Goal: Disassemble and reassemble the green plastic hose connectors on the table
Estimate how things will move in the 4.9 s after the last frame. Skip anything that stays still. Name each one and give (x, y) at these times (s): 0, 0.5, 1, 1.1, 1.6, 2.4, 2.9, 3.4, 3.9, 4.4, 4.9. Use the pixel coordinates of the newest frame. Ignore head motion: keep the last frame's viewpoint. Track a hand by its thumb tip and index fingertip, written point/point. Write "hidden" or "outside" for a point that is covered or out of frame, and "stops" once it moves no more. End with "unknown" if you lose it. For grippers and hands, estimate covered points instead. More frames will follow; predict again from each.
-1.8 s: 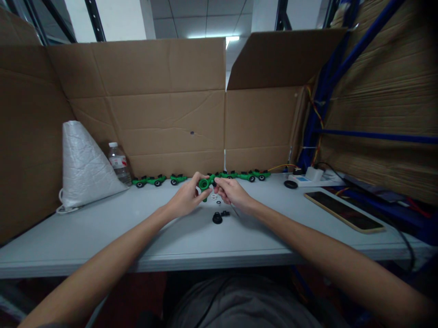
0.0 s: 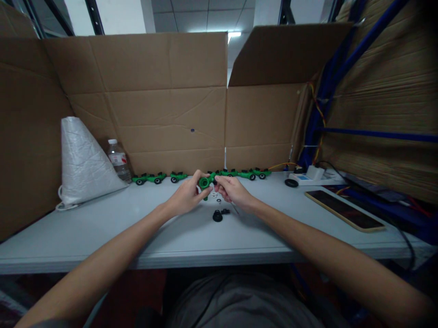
right hand: (214, 175)/(216, 190) (214, 175)/(217, 189) (214, 175)/(217, 189) (214, 176)/(216, 188) (214, 177)/(218, 184) (211, 184)/(219, 182) stops

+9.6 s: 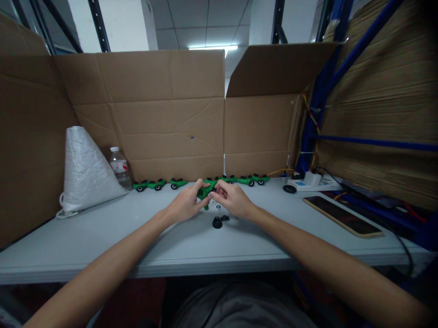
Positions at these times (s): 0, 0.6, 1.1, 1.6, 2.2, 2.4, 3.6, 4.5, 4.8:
green plastic hose connector: (206, 191) (206, 192) (206, 193) (206, 195) (206, 195) (206, 195) (206, 196) (206, 200) (206, 201)

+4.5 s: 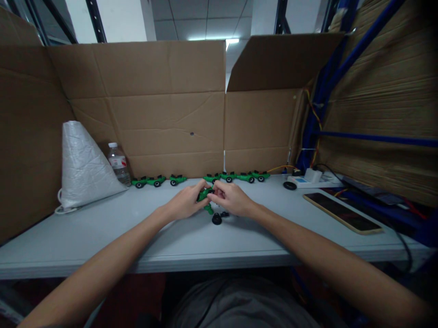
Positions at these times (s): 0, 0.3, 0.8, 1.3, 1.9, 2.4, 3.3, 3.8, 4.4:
green plastic hose connector: (205, 197) (205, 198) (206, 200) (206, 203) (206, 215) (206, 213) (207, 214) (206, 201) (193, 185)
black round connector cap: (216, 219) (216, 219) (216, 219) (220, 222) (229, 232) stops
left hand: (211, 199)/(212, 192) (210, 200)/(211, 194) (211, 200)/(210, 194) (211, 202)/(210, 199) (213, 205)/(210, 205) (213, 204)/(208, 205) (213, 208)/(205, 207) (209, 195)/(203, 195) (197, 177)/(195, 180)
right hand: (209, 197)/(216, 197) (209, 198)/(216, 198) (209, 198)/(216, 199) (209, 199)/(216, 201) (210, 198)/(213, 202) (211, 197)/(213, 201) (220, 192)/(219, 194) (220, 196)/(219, 197) (220, 197)/(218, 199)

